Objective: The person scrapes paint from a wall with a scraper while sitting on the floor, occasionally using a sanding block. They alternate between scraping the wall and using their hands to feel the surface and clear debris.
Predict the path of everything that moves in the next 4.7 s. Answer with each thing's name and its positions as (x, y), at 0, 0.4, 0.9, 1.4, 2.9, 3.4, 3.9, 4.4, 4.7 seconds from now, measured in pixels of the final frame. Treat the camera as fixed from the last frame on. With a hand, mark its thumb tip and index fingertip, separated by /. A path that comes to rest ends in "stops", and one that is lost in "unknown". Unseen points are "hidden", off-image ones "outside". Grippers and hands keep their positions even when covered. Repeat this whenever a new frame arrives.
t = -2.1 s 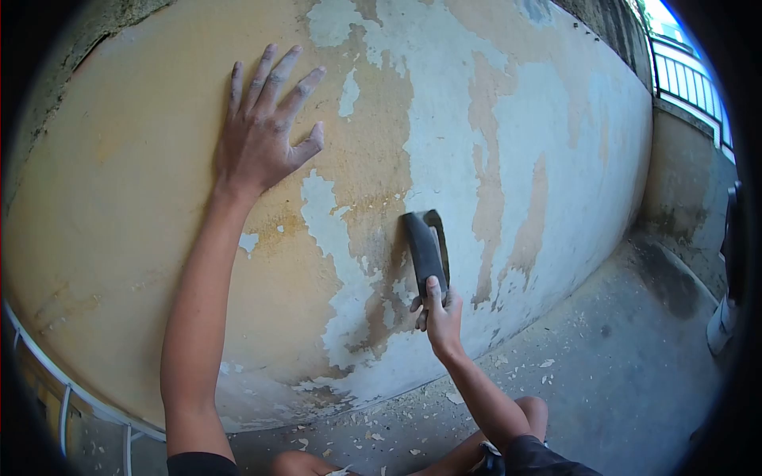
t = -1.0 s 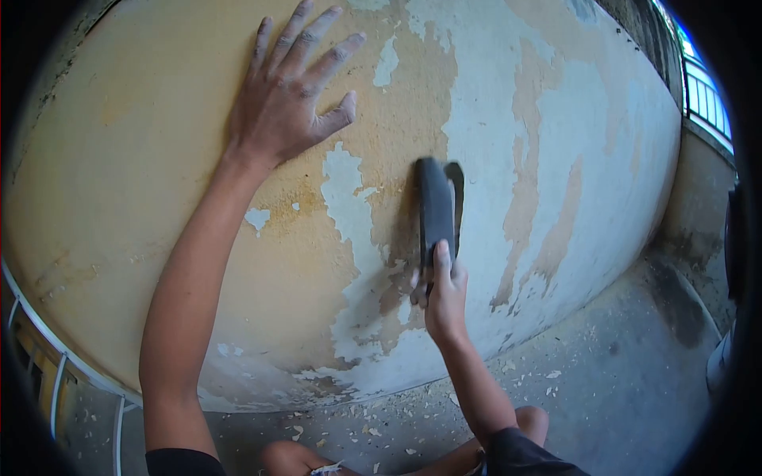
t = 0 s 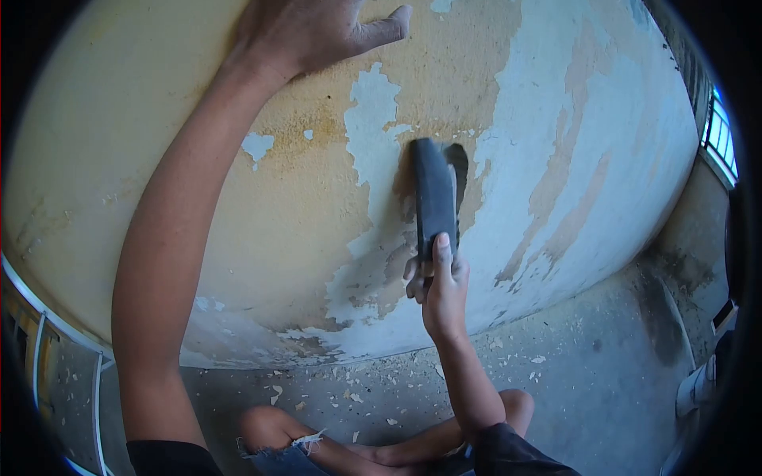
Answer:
hand trowel with dark sandpaper (scraper): (437, 201) (433, 242) (427, 236) (429, 258) (403, 284) (405, 300) (408, 319) (411, 324) (411, 289)
left hand: (401, 18)/outside (398, 16)/outside (426, 18)/outside (416, 8)/outside (421, 9)/outside (416, 9)/outside (429, 14)/outside (432, 13)/outside outside
right hand: (445, 232)/(423, 257) (436, 266)/(422, 280) (432, 264)/(415, 277) (436, 287)/(419, 298) (414, 305)/(402, 314) (415, 320)/(403, 327) (416, 332)/(404, 340) (417, 334)/(405, 344) (423, 308)/(409, 318)

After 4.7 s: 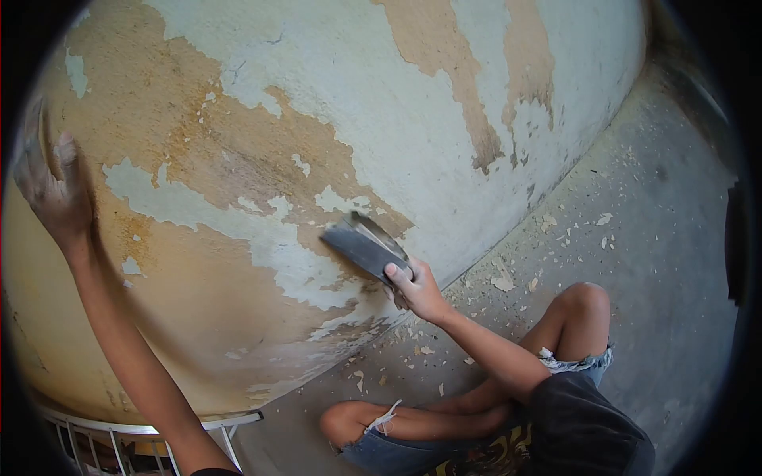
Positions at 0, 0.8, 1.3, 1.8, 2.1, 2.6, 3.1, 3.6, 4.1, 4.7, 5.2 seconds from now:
hand trowel with dark sandpaper (scraper): (367, 249) (365, 245) (370, 255) (380, 284) (371, 279) (369, 274) (359, 270) (334, 283) (331, 305) (347, 326) (357, 324)
right hand: (387, 264)/(388, 277) (392, 262)/(388, 270) (395, 270)/(396, 279) (396, 294)/(395, 299) (387, 290)/(393, 304) (379, 290)/(385, 301) (366, 292)/(359, 301) (346, 305)/(343, 315) (340, 325)/(344, 330) (356, 342)/(357, 349) (367, 342)/(369, 348)

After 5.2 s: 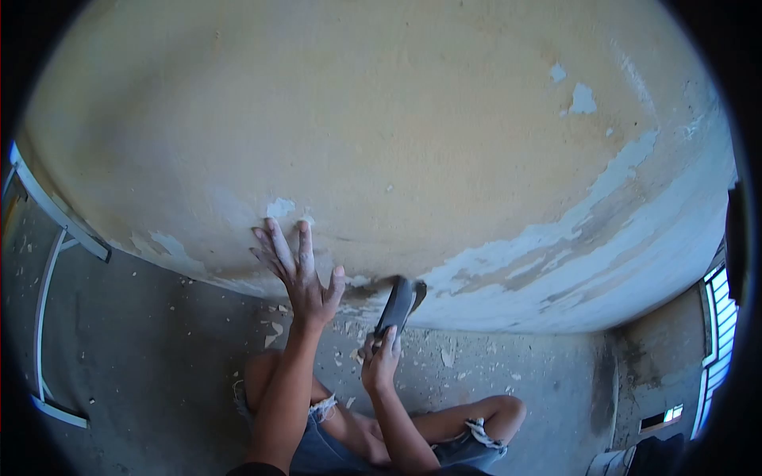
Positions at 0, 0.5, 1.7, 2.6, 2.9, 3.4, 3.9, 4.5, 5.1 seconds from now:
hand trowel with dark sandpaper (scraper): (398, 307) (396, 306) (412, 293) (419, 284) (403, 300) (418, 286) (442, 276) (454, 284) (409, 315)
right hand: (396, 329)/(380, 334) (395, 329)/(376, 333) (411, 309)/(389, 312) (412, 303)/(393, 308) (402, 317)/(382, 321) (414, 304)/(391, 311) (439, 296)/(413, 299) (448, 304)/(425, 308) (409, 332)/(392, 334)

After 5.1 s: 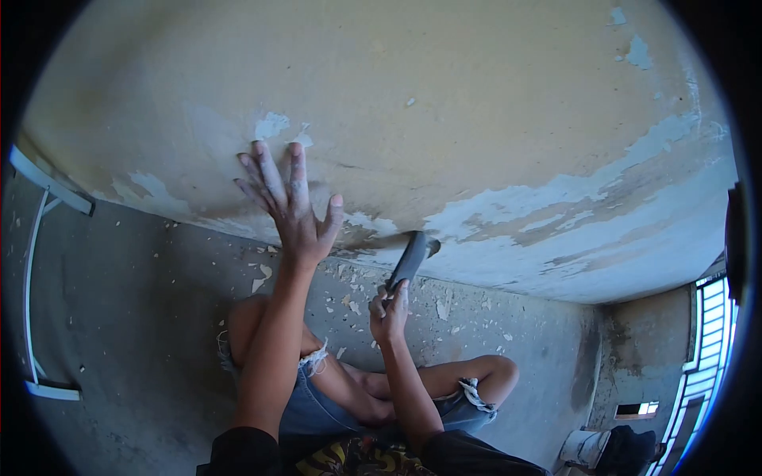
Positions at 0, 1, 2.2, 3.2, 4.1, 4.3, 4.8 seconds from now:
hand trowel with dark sandpaper (scraper): (410, 262) (414, 265) (509, 212) (590, 190) (517, 211) (633, 152) (546, 188)
left hand: (343, 198)/(288, 144) (340, 194)/(286, 143) (398, 221)/(353, 163) (389, 220)/(345, 165) (388, 224)/(343, 165) unknown
right hand: (408, 280)/(389, 281) (414, 276)/(391, 280) (506, 238)/(476, 237) (586, 224)/(555, 217) (520, 233)/(483, 234) (626, 196)/(586, 195) (532, 221)/(495, 213)

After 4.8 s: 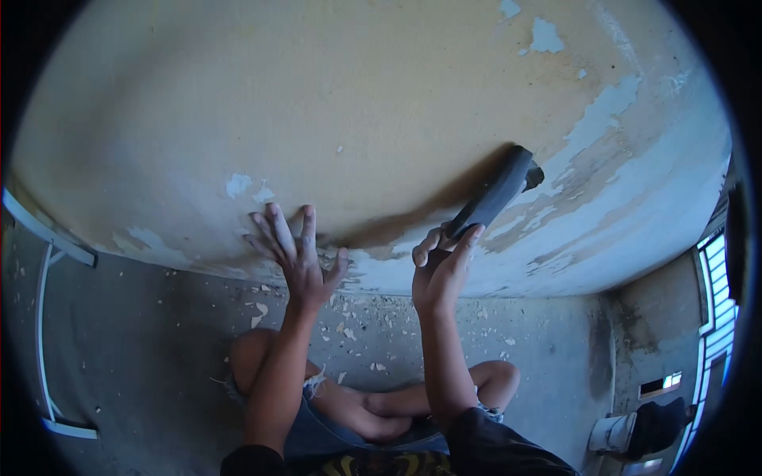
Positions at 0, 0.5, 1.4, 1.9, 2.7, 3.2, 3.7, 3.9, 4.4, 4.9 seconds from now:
hand trowel with dark sandpaper (scraper): (493, 195) (433, 235) (427, 233) (450, 238) (451, 249) (446, 255) (443, 253) (393, 286) (413, 283) (432, 277)
right hand: (484, 229)/(448, 228) (418, 256)/(388, 258) (418, 260)/(386, 261) (440, 259)/(410, 261) (444, 270)/(418, 271) (437, 272)/(412, 269) (431, 274)/(407, 274) (399, 296)/(379, 300) (415, 297)/(398, 302) (436, 286)/(420, 291)

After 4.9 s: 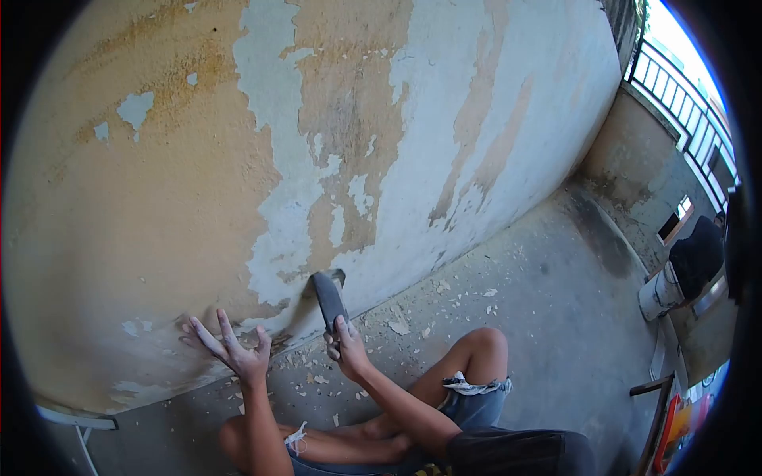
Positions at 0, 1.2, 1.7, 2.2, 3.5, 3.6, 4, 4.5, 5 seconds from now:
hand trowel with dark sandpaper (scraper): (330, 302) (365, 214) (354, 241) (351, 273) (353, 262) (344, 304) (340, 280) (331, 304) (308, 310)
right hand: (337, 308)/(328, 320) (377, 234)/(363, 256) (365, 259)/(353, 277) (364, 282)/(356, 299) (360, 276)/(345, 290) (352, 314)/(344, 325) (349, 295)/(336, 308) (338, 312)/(329, 323) (319, 322)/(313, 335)

